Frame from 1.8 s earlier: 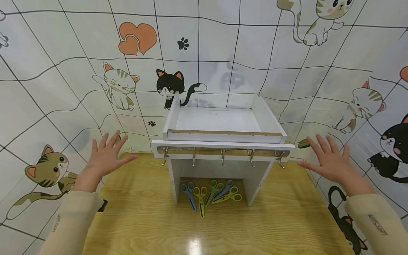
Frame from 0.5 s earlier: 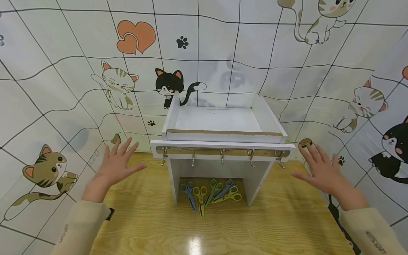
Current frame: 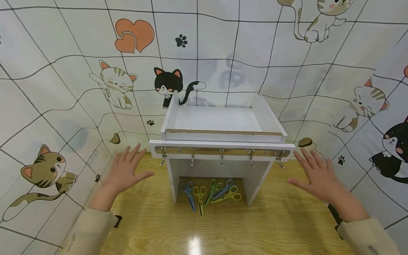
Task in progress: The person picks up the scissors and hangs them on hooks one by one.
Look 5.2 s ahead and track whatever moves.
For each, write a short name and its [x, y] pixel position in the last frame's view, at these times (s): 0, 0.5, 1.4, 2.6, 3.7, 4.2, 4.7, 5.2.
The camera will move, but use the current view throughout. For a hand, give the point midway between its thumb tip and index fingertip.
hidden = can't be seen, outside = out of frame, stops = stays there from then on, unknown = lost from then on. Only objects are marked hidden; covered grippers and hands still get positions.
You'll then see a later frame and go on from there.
left hand: [151, 161] [159, 168] [173, 172] [177, 171] stops
right hand: [295, 165] [290, 170] [271, 183] [253, 195] [228, 200] [216, 202] [207, 204] [202, 208]

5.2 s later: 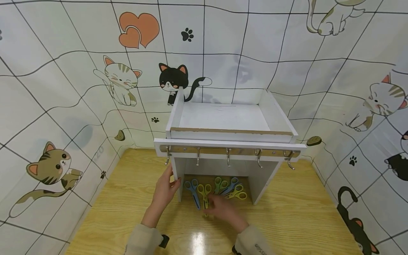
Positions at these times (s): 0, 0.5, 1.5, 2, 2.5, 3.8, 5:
yellow scissors: [205, 196] [205, 196] [206, 196] [209, 194] [221, 191] [254, 184] [285, 177]
right hand: [207, 207] [209, 206] [217, 207] [223, 203] [235, 201] [269, 193] [295, 189]

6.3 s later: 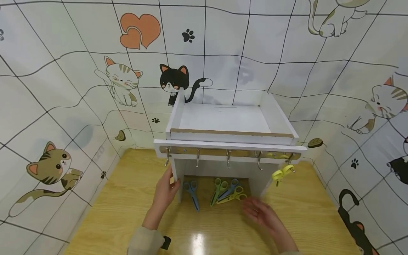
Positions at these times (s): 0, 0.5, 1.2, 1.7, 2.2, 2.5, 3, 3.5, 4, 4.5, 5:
yellow scissors: [233, 196] [233, 196] [233, 195] [236, 194] [236, 196] [235, 196] [233, 196] [236, 193] [241, 190] [252, 187] [256, 181]
right hand: [254, 201] [236, 202] [236, 201] [236, 202] [241, 204] [242, 205] [240, 204] [242, 200] [248, 198] [258, 193] [262, 187]

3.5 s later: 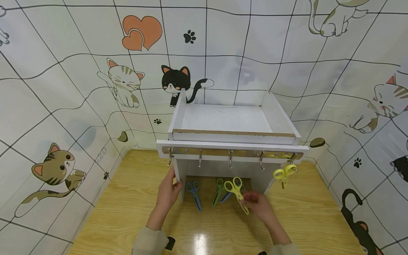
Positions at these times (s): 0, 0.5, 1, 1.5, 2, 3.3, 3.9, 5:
yellow scissors: [238, 193] [244, 190] [254, 187] [258, 181] [257, 178] [255, 175] stops
right hand: [244, 201] [251, 197] [261, 193] [264, 187] [262, 186] [247, 192] [233, 197] [239, 203]

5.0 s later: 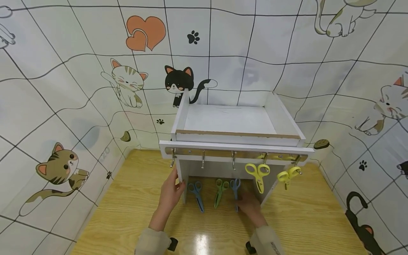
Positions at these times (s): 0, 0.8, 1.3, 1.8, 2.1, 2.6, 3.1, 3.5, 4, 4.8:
light blue scissors: [235, 191] [235, 195] [235, 192] [232, 190] [231, 191] [232, 188] [231, 181] [231, 178] stops
right hand: [241, 204] [243, 205] [244, 202] [241, 202] [241, 201] [241, 197] [241, 192] [240, 189] [240, 189] [233, 188]

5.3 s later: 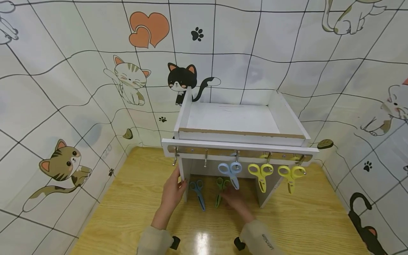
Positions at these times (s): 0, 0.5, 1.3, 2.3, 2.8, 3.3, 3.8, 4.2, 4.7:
green scissors: [221, 190] [222, 189] [216, 192] [207, 192] [209, 184] [208, 172] [206, 173] [202, 172] [202, 172]
right hand: [223, 193] [226, 195] [225, 203] [231, 199] [232, 192] [231, 185] [226, 187] [219, 190] [209, 200]

